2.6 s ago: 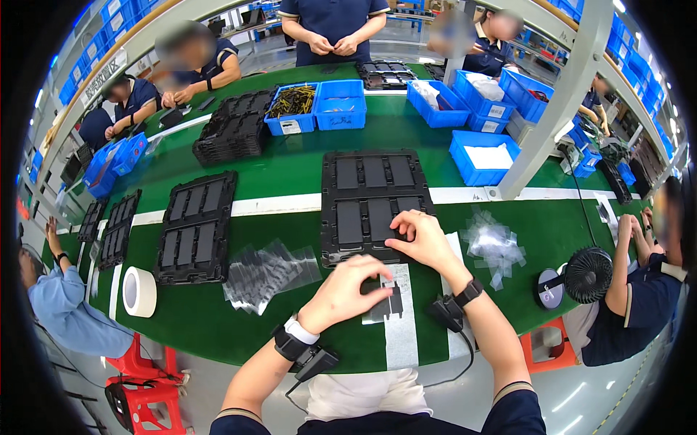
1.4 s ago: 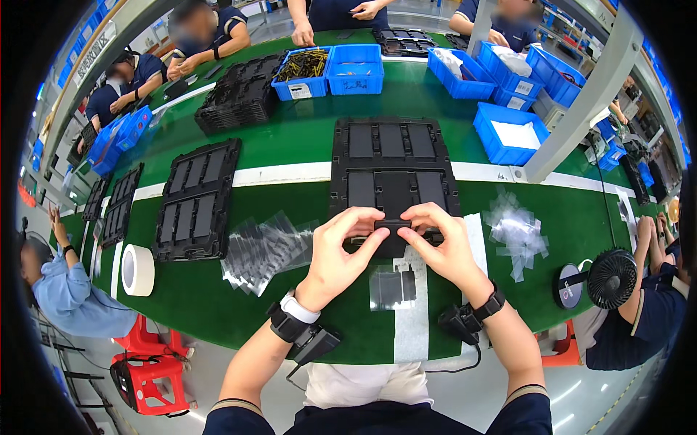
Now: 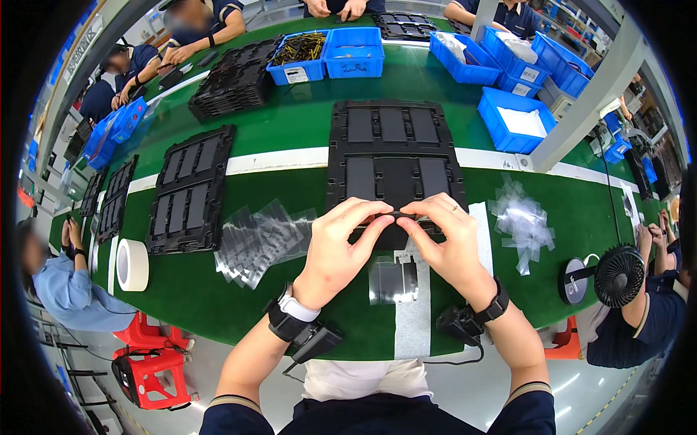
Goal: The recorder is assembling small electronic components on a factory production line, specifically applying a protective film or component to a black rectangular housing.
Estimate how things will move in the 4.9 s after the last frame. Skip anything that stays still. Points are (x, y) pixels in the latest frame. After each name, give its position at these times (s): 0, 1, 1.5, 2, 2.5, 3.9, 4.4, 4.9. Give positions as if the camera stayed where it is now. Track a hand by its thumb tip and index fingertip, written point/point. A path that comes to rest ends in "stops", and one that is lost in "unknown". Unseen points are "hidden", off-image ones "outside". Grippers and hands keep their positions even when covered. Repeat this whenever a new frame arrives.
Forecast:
black rectangular battery: (394, 231) (399, 231) (406, 242) (445, 284) (442, 305) (443, 306) (435, 256) (401, 241)
clear film sheet with black stickers: (393, 282) (393, 282) (393, 282) (396, 283) (401, 303) hidden (398, 260) (405, 220)
left hand: (385, 219)/(388, 206) (401, 239)/(409, 223) (402, 245)/(419, 224) (402, 273)/(405, 258) (401, 311)/(403, 287) unknown
right hand: (404, 221)/(408, 210) (408, 227)/(412, 193) (435, 231)/(416, 200) (445, 307)/(455, 267) (442, 323)/(438, 304) (442, 328)/(434, 306) (437, 265)/(436, 238) (422, 233)/(422, 220)

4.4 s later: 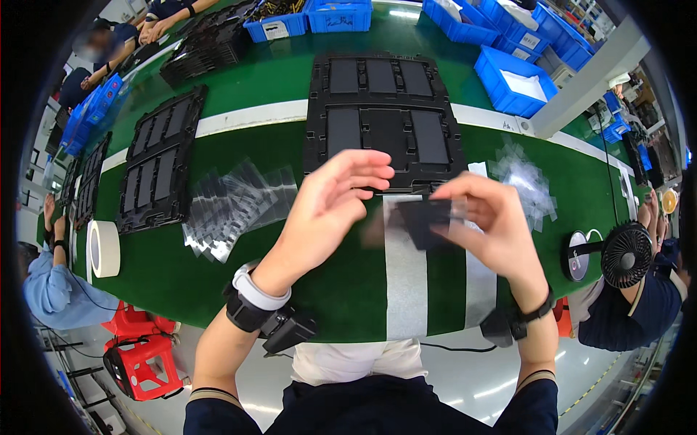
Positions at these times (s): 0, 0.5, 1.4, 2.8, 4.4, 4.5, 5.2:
black rectangular battery: (431, 221) (392, 203) (399, 232) (398, 233) (398, 205) (400, 204) (385, 215)
clear film sheet with black stickers: (390, 224) (397, 178) (407, 159) (424, 185) (391, 162) stops
left hand: (372, 201)/(387, 163) (386, 192)/(384, 171) (393, 208)/(389, 188) (384, 208)/(390, 198) (397, 207)/(406, 199) (398, 207)/(406, 199) (390, 213)/(390, 225)
right hand: (434, 231)/(433, 199) (416, 194)/(416, 178) (422, 197)/(421, 203) (396, 232)/(390, 212) (434, 212)/(442, 188) (436, 211)/(443, 188) (425, 225)/(414, 198)

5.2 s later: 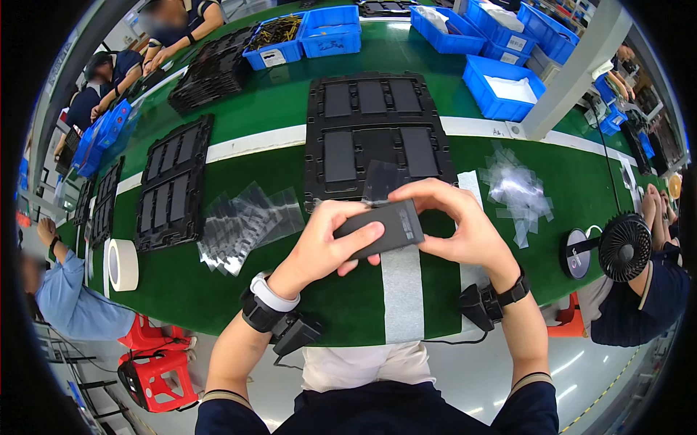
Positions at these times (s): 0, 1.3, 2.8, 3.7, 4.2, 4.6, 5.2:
black rectangular battery: (379, 228) (403, 218) (372, 145) stops
clear film sheet with black stickers: (383, 181) (383, 181) (392, 224) (389, 203) (370, 181) (379, 200) (387, 269)
left hand: (382, 226)/(384, 237) (396, 229)/(401, 223) (386, 241)/(371, 221) (384, 222)/(375, 205) (359, 198)/(358, 183) (371, 203)/(372, 194) (386, 252)/(382, 223)
right hand: (417, 235)/(404, 211) (424, 190)/(434, 196) unknown

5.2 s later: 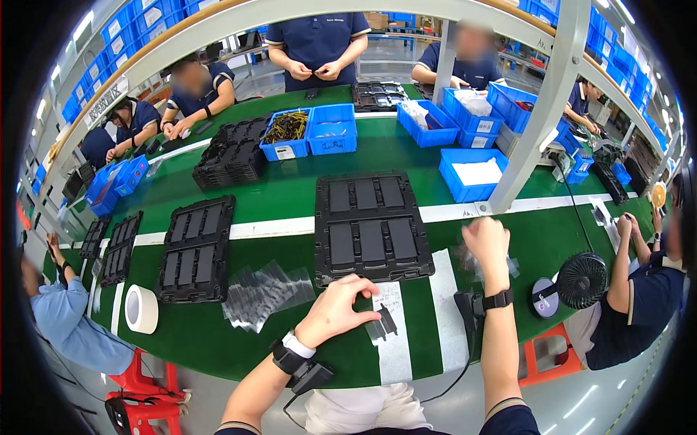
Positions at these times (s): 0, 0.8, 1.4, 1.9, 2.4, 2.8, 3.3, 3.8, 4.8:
black rectangular battery: (342, 244) (343, 246) (360, 262) (372, 280) (369, 281) (371, 282) (371, 283) (377, 292) (419, 340)
clear film sheet with black stickers: (380, 323) (372, 324) (372, 324) (372, 324) (372, 324) (372, 324) (372, 324) (372, 324) (382, 341)
left hand: (380, 317)/(376, 295) (366, 288)/(356, 277) (350, 264)/(356, 260) (367, 281)/(365, 268) (362, 274)/(362, 267) (363, 278)/(362, 268) (376, 288)/(387, 283) (377, 296)/(393, 299) (384, 347)/(383, 329)
right hand: (466, 227)/(468, 229) (354, 265)/(363, 252) (379, 294)/(375, 274) (384, 277)/(384, 261) (382, 275)/(384, 268) (378, 281)/(380, 267) (385, 283)/(382, 255) (412, 283)/(390, 268) (429, 363)/(420, 347)

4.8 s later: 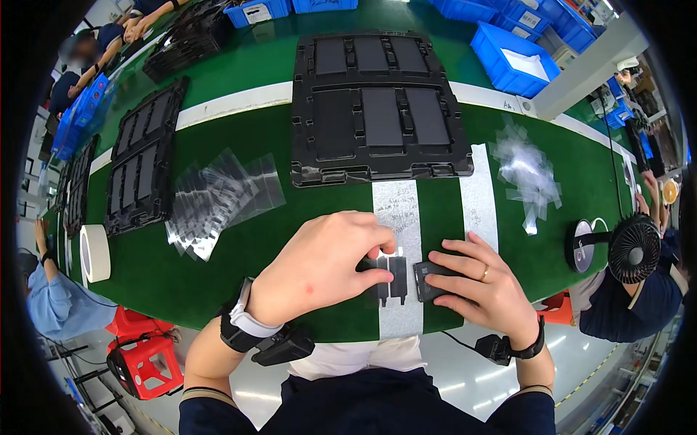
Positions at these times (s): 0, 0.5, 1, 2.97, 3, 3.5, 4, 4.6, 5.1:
black rectangular battery: (440, 281) (434, 277) (434, 278) (386, 221) (387, 221) (400, 217) (404, 211) (403, 205) (394, 202)
clear film sheet with black stickers: (384, 277) (386, 279) hidden (389, 154) (394, 156) (408, 145) (400, 136) (408, 139) (412, 162)
right hand: (441, 302)/(433, 281) (431, 304)/(422, 280) (431, 306)/(423, 279) (410, 185)/(404, 182) (409, 187)/(404, 182) (398, 207)/(388, 187) (402, 202)/(397, 191) (402, 199)/(396, 188) (393, 205)/(390, 186)

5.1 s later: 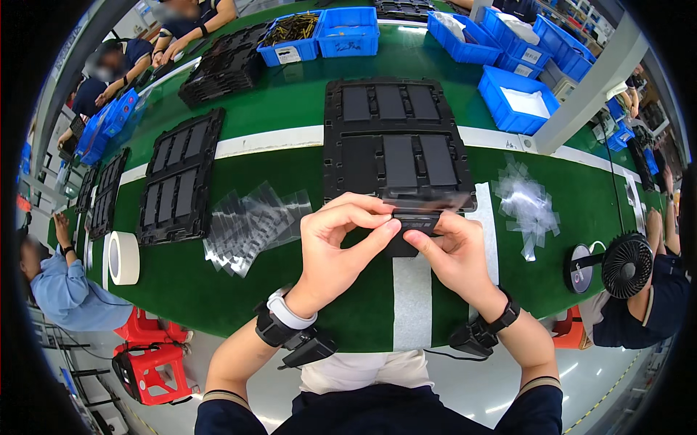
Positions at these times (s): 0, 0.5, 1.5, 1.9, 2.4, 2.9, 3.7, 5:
black rectangular battery: (409, 234) (404, 250) (390, 220) (399, 217) (401, 220) (401, 228) (409, 215) (341, 163)
clear film sheet with black stickers: (425, 201) (413, 205) (387, 279) stops
left hand: (389, 229)/(387, 222) (392, 230)/(389, 224) (391, 216)/(390, 200) (401, 224)/(407, 220) (402, 224)/(410, 221) (403, 238)/(399, 234) (392, 213)/(402, 228) (339, 182)/(337, 167)
right hand: (408, 236)/(406, 221) (402, 250)/(393, 229) (408, 235)/(409, 211) (428, 217)/(429, 189) (420, 226)/(424, 186) (437, 219)/(432, 215) (425, 220)/(428, 203) (430, 200)/(434, 192)

